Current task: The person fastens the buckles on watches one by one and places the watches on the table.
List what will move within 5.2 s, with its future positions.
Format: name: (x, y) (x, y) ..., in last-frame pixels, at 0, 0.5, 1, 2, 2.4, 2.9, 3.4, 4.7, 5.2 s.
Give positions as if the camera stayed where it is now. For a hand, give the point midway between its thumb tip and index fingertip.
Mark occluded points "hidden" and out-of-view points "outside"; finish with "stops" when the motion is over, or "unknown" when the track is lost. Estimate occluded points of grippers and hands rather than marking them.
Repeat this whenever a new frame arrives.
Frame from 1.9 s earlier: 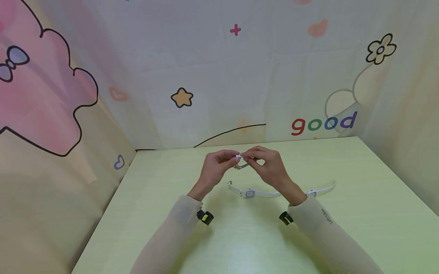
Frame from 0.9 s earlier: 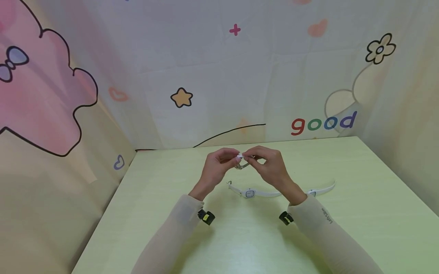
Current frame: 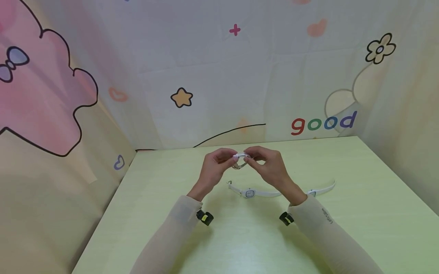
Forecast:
white wristwatch: (240, 161) (240, 161) (238, 160) (218, 165) (212, 169) (204, 175) (202, 182) (201, 189) (200, 190)
left hand: (239, 155) (239, 157) (236, 157) (216, 162) (210, 165) (203, 171) (200, 177) (200, 182) (202, 172)
right hand: (245, 155) (244, 155) (241, 155) (225, 160) (219, 163) (212, 168) (209, 174) (211, 181) (215, 171)

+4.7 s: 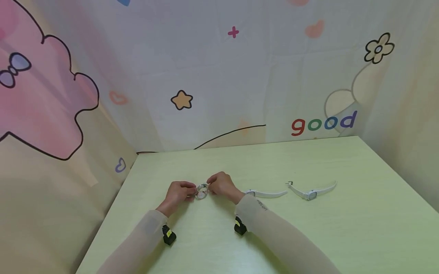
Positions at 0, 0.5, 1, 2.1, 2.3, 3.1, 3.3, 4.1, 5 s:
left hand: (200, 184) (202, 174) (212, 169) (232, 173) (235, 174) (240, 181) (241, 183) (242, 186) (240, 189)
right hand: (211, 183) (215, 172) (231, 165) (257, 172) (259, 174) (262, 181) (262, 181) (262, 186) (264, 191)

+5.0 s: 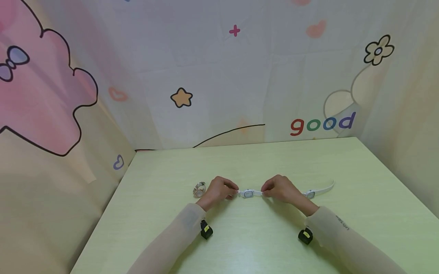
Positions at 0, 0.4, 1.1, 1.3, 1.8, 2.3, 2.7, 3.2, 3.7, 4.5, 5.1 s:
white wristwatch: (248, 193) (248, 193) (249, 190) (248, 188) (248, 185) (245, 183) (244, 180) (242, 174) (242, 172) (240, 173) (241, 177)
left hand: (239, 188) (238, 187) (240, 185) (239, 185) (238, 181) (236, 178) (234, 175) (235, 171) (234, 169) (231, 164) (230, 161)
right hand: (262, 190) (262, 189) (263, 183) (262, 182) (262, 181) (262, 183) (265, 177) (266, 172) (265, 173) (268, 168) (268, 166)

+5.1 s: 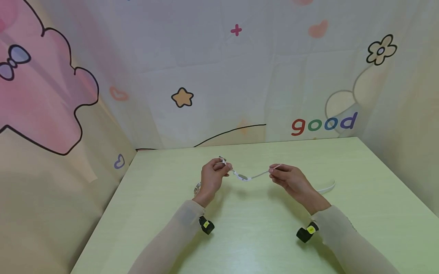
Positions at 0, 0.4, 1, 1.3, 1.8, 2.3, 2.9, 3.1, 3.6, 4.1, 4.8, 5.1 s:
left hand: (230, 161) (231, 159) (231, 156) (232, 156) (233, 155) (235, 152) (236, 150) (237, 150) (240, 150) (243, 152) stops
right hand: (269, 166) (268, 164) (267, 158) (265, 156) (263, 156) (259, 152) (256, 152) (254, 152) (250, 154) (249, 154) (248, 156) (246, 158)

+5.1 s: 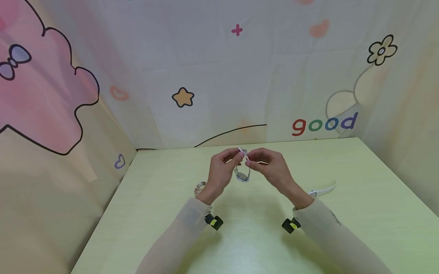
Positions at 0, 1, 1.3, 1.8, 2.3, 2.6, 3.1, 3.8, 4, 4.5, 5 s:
left hand: (244, 151) (241, 150) (242, 151) (244, 152) (245, 154) (247, 156) (247, 157) (248, 159) stops

